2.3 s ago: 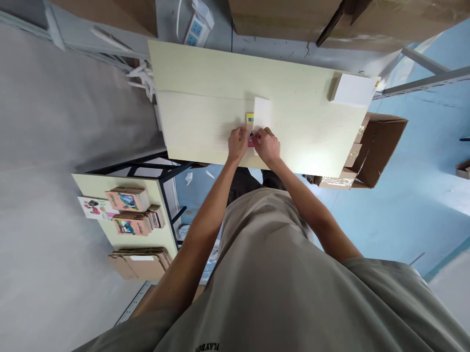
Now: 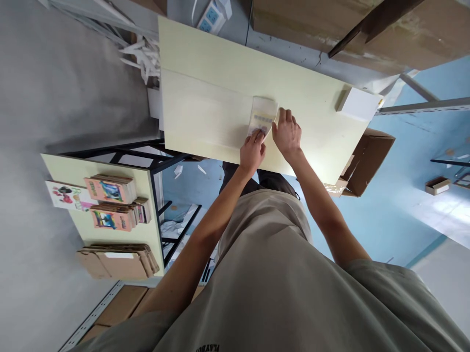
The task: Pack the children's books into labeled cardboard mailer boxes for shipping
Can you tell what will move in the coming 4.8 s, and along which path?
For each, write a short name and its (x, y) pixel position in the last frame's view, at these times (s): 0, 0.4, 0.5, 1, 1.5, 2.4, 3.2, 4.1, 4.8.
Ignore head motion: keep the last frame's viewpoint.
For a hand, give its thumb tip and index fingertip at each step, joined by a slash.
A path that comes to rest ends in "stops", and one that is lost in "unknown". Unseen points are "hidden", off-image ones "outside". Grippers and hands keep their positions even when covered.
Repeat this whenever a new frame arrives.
small yellow and pink children's book: (261, 123) (253, 122) (246, 125) (239, 124) stops
translucent white foam wrapping sheet: (253, 118) (251, 119) (246, 123) (239, 122) (239, 120) (238, 124) stops
yellow and black utility knife: hidden hidden hidden hidden hidden hidden (251, 118) (228, 110) (225, 123)
left hand: (263, 143)/(268, 132) (250, 138)/(252, 132) (241, 135)/(241, 134) (238, 143)/(234, 145) (225, 131)/(228, 122) unknown
right hand: (269, 124)/(268, 116) (253, 119)/(252, 120) (248, 110)/(252, 108) (238, 96)/(243, 96) (243, 135)/(238, 123) unknown

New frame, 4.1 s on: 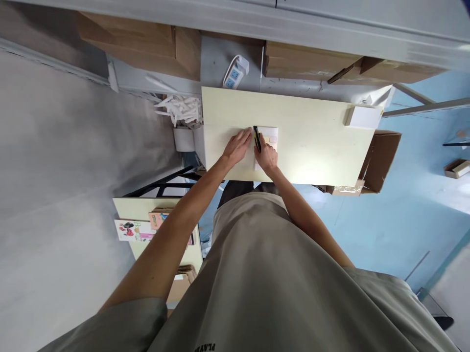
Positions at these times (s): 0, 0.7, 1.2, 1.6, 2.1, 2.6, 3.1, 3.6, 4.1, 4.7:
small yellow and pink children's book: (267, 147) (267, 147) (267, 147) (267, 147) (267, 147) (267, 147) (267, 147) (268, 150) (295, 147) (331, 140)
translucent white foam wrapping sheet: (266, 145) (266, 145) (266, 145) (266, 145) (266, 145) (266, 145) (266, 145) (268, 149) (294, 144) (330, 135)
yellow and black utility knife: (258, 140) (256, 151) (254, 170) (268, 176) (323, 46) outside outside stops
left hand: (246, 147)/(256, 134) (248, 146)/(256, 134) (247, 146)/(255, 132) (245, 147)/(254, 133) (273, 116)/(285, 78) (284, 33)/outside (255, 142)/(257, 136) (262, 158)/(263, 151) (289, 143)/(284, 145) (324, 144)/(309, 149)
right hand: (257, 147)/(261, 133) (258, 160)/(259, 144) (259, 180)/(256, 169) (271, 182)/(267, 171) (303, 84)/(323, 32) outside (288, 120)/(284, 113) (273, 151)/(273, 151) (301, 146)/(295, 140) (353, 143)/(333, 125)

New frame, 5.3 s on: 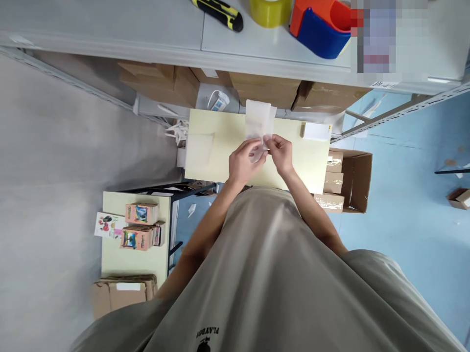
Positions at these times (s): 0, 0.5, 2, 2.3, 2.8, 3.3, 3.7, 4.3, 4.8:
small yellow and pink children's book: (260, 135) (262, 145) (212, 136) (202, 132) (206, 133) stops
translucent white foam wrapping sheet: (260, 131) (263, 141) (212, 134) (202, 131) (207, 132) stops
left hand: (261, 147)/(258, 141) (248, 147)/(248, 147) (196, 142)/(201, 135) (166, 145)/(168, 139) (119, 226)/(125, 221) (123, 309)/(130, 304) (146, 320)/(142, 319) (158, 310)/(152, 307) (160, 311)/(154, 304)
right hand: (264, 134)/(262, 143) (277, 139)/(274, 146) (207, 137)/(213, 136) (190, 136)/(201, 135) (122, 199)/(135, 191) (112, 295)/(129, 279) (148, 286)/(149, 280) (145, 285)/(147, 281) (136, 306)/(138, 301)

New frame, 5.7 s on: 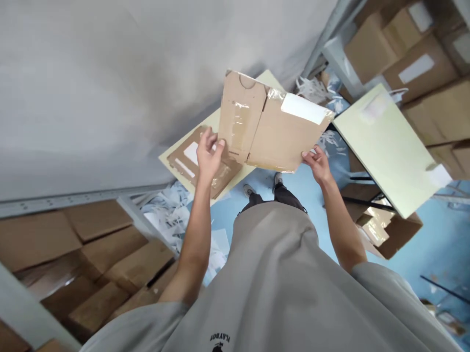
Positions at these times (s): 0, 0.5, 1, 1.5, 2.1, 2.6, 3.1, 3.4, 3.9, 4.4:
brown cardboard box with white label: (270, 125) (370, 138) (411, 150) (423, 144) (418, 143) (420, 140) (442, 139) (426, 140) stops
left hand: (225, 141)/(214, 125) (351, 126)/(335, 120) (393, 128)/(381, 127) (403, 123)/(399, 123) (395, 123)/(387, 121) unknown
right hand: (302, 154)/(306, 151) (398, 167)/(389, 164) (445, 171)/(429, 172) (445, 162)/(429, 167) (444, 160)/(420, 161) (450, 158)/(422, 158) (469, 150)/(440, 150) (452, 148)/(427, 152) (456, 151)/(434, 160) (444, 151)/(425, 158)

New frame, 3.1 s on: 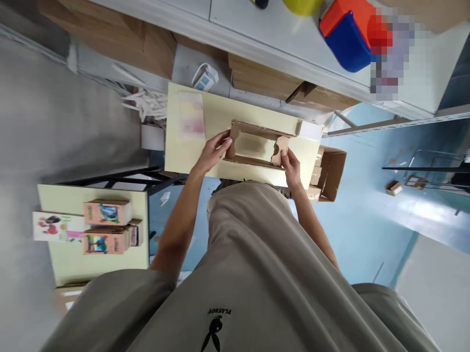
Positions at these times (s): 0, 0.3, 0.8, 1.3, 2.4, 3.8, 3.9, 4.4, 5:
left hand: (232, 141)/(234, 132) (231, 144)/(229, 136) (225, 140)/(221, 138) (231, 153)/(229, 147) (231, 151)/(234, 139) (236, 146)/(239, 136) (237, 146)/(239, 136) (248, 130)/(250, 121) (308, 94)/(309, 82)
right hand: (282, 152)/(274, 144) (272, 152)/(268, 150) (276, 153)/(279, 154) (268, 159)/(269, 158) (274, 159)/(270, 152) (279, 150)/(278, 145) (279, 150)/(278, 144) (301, 135)/(301, 125) (336, 55)/(339, 54)

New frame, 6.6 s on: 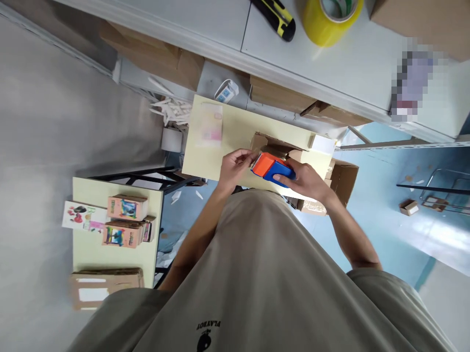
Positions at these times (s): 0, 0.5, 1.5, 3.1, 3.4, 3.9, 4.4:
brown cardboard box with white label: (278, 154) (278, 154) (274, 153) (281, 163) stops
orange and blue tape dispenser: (273, 168) (296, 164) (283, 153) (287, 162) (268, 159) (298, 167) (297, 170)
left hand: (257, 153)/(254, 157) (241, 142)/(240, 148) (251, 150)/(250, 145) (264, 163)/(265, 149) unknown
right hand: (271, 176)/(280, 174) (286, 169)/(314, 174) (273, 153)/(299, 164) (282, 160)/(298, 172) (260, 159)/(277, 163) (292, 168)/(308, 175) (292, 170)/(303, 175)

